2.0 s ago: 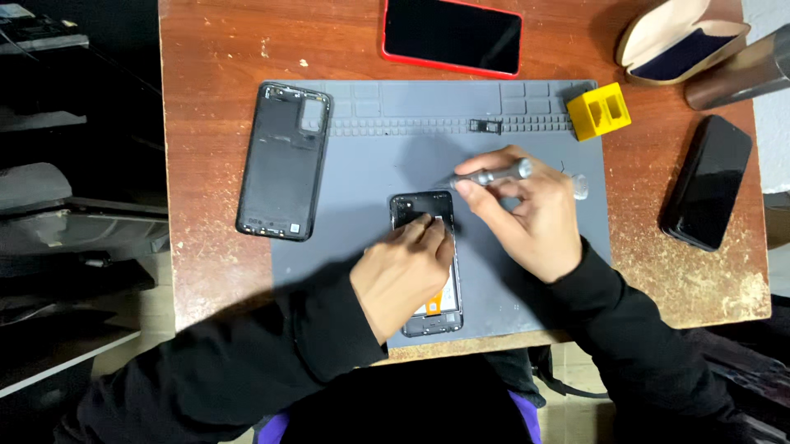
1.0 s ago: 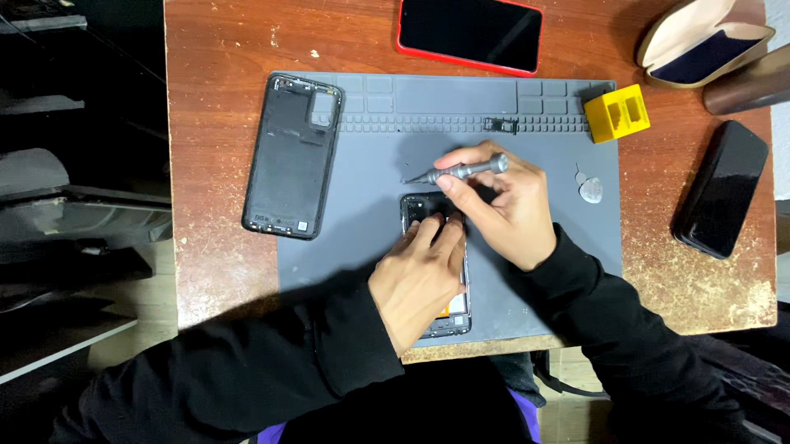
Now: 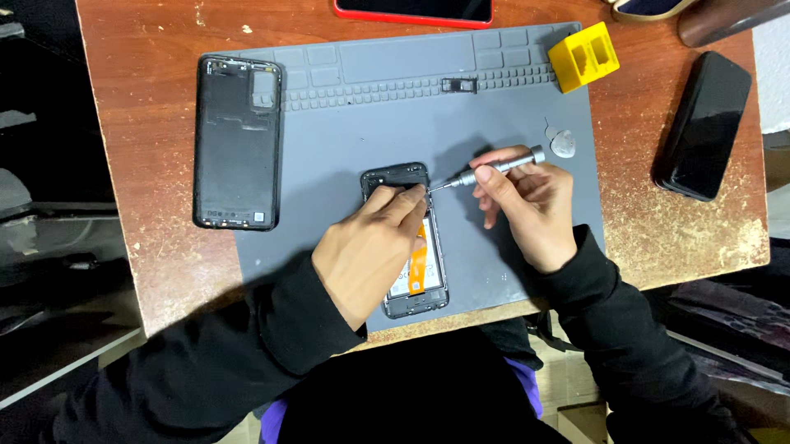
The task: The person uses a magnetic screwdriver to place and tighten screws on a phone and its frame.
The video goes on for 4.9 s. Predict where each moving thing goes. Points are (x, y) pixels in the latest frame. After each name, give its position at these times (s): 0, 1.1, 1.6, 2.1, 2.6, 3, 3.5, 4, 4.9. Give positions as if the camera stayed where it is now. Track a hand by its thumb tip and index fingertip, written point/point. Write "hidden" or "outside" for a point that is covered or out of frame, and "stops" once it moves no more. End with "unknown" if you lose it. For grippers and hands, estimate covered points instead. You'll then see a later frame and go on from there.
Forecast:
right hand: (479, 168)/(475, 166) (477, 168)/(473, 164) (479, 169)/(474, 164) (481, 169)/(476, 165) (474, 175)/(474, 167) (449, 177)/(458, 166) (453, 160)/(466, 158) (464, 177)/(467, 160) (450, 166)/(461, 162)

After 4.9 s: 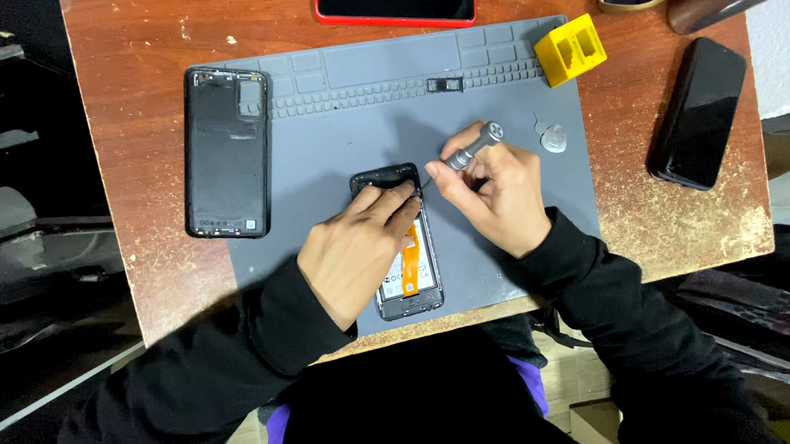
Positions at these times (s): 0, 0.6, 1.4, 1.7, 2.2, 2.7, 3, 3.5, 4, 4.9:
silver precision screwdriver: (465, 155) (462, 163) (467, 141) (465, 155) (461, 174) (453, 166) (455, 167) (447, 165) stops
left hand: (403, 239)/(415, 204) (402, 240)/(413, 207) (403, 240)/(414, 205) (403, 242)/(413, 205) (402, 240)/(415, 204) (389, 221)/(410, 197) (397, 222)/(413, 198) (392, 225)/(411, 198) (394, 225)/(411, 197) (395, 232)/(413, 193)
right hand: (437, 163)/(447, 158) (417, 176)/(435, 165) (439, 147)/(447, 154) (424, 170)/(435, 160) (431, 178)/(423, 176) (424, 183)/(431, 176) (431, 180)/(431, 169) (435, 181)/(441, 164) (425, 197)/(433, 174) (416, 187)/(428, 178)

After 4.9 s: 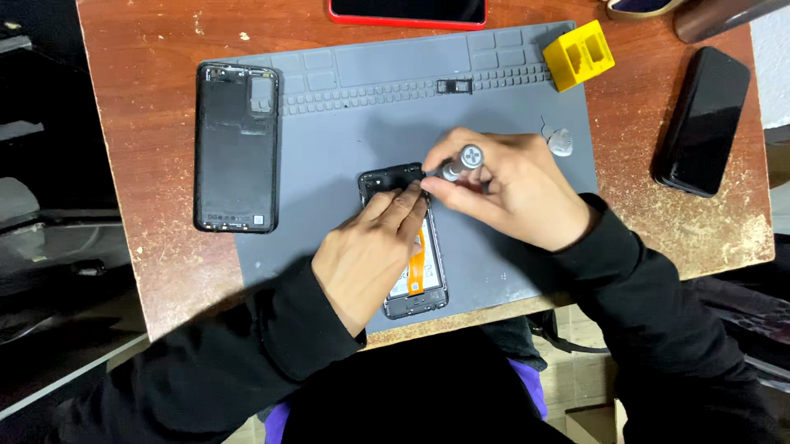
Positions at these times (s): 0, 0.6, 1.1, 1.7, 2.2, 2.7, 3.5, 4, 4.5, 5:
silver precision screwdriver: (456, 168) (455, 164) (453, 160) (453, 171) (455, 162) (458, 165) (453, 165) (432, 109) (408, 109) (406, 109)
left hand: (401, 230)/(421, 193) (391, 230)/(411, 203) (394, 231)/(415, 199) (395, 231)/(415, 199) (395, 233)/(416, 201) (397, 233)/(416, 200) (395, 229)/(414, 201) (414, 249)/(417, 203) (426, 268)/(416, 206) (447, 295)/(419, 196)
right hand: (426, 186)/(438, 177) (426, 180)/(434, 177) (424, 182)/(435, 173) (425, 188)/(431, 180) (426, 187)/(437, 172) (424, 180)/(435, 174) (417, 185)/(452, 177) (405, 118)/(411, 127) (384, 121)/(382, 111) (382, 121)/(382, 121)

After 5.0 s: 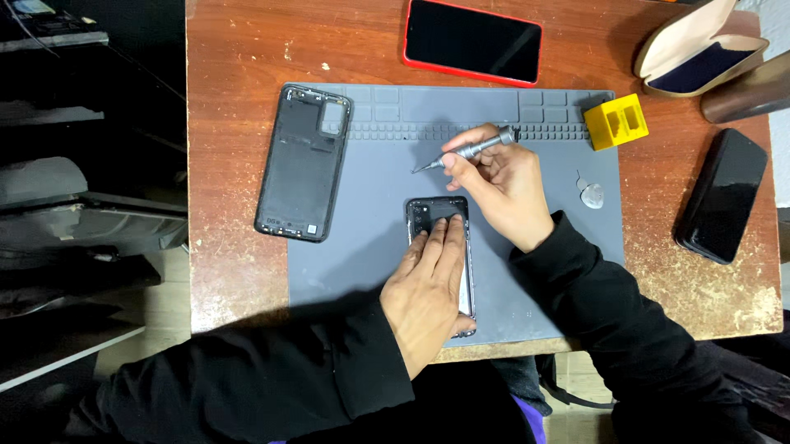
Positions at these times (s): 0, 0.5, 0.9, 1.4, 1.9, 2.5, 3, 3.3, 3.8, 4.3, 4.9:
silver precision screwdriver: (468, 150) (490, 168) (480, 207) (467, 210) (463, 210) (461, 209) (461, 207) (460, 206) (461, 204) (459, 202) (454, 200)
left hand: (473, 325)/(462, 229) (497, 338)/(491, 246) (506, 371)/(521, 291) (504, 372)/(513, 303) (503, 372)/(512, 302) (503, 371)/(511, 302) (503, 372)/(511, 303) (504, 372)/(510, 305) (495, 299)/(484, 295) (393, 208)/(394, 209) (392, 215)/(396, 214)
right hand: (445, 158)/(443, 158) (470, 177)/(464, 178) (462, 211)/(458, 210) (449, 216)/(448, 216) (446, 214)/(445, 212) (443, 214)/(445, 213) (443, 212)/(447, 213) (442, 209)/(450, 216) (443, 203)/(458, 222) (442, 201)/(464, 226) (435, 199)/(461, 226)

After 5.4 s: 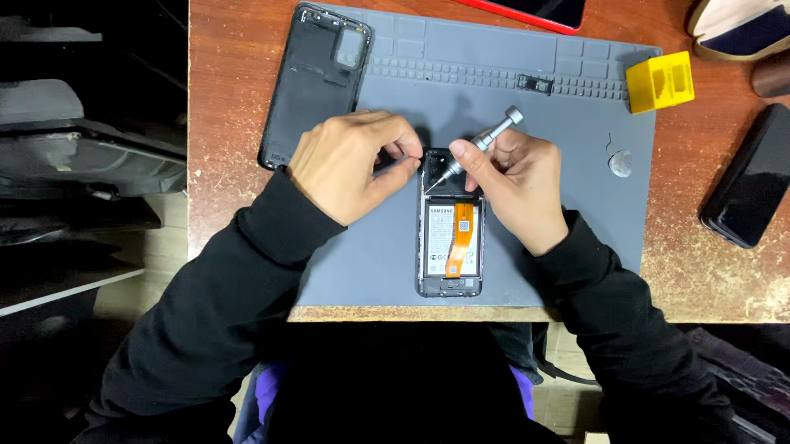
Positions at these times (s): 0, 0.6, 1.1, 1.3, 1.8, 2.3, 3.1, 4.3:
silver precision screwdriver: (476, 148) (479, 151) (489, 170) (489, 183) (488, 201) (491, 205) (490, 206) (465, 177)
left hand: (407, 159)/(411, 156) (409, 156)/(411, 156) (409, 156)/(411, 155) (409, 157)/(411, 156) (410, 155)/(411, 157) (410, 156)/(411, 157) (411, 157)/(413, 159) (434, 195)/(428, 171)
right hand: (456, 145)/(475, 175) (463, 153)/(464, 163) (475, 175)/(466, 171) (474, 192)/(467, 178) (472, 211)/(470, 190) (471, 214)/(470, 196) (470, 215)/(469, 199) (430, 170)/(449, 172)

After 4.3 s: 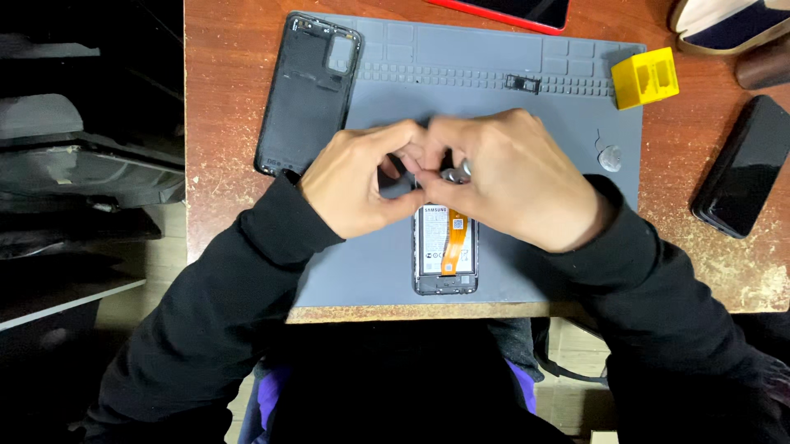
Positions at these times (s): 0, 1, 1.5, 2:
left hand: (427, 193)/(420, 169) (440, 203)/(440, 160) (438, 200)/(443, 150) (441, 200)/(444, 154)
right hand: (422, 168)/(441, 170) (422, 179)/(449, 172) (423, 185)/(443, 168) (412, 185)/(440, 171)

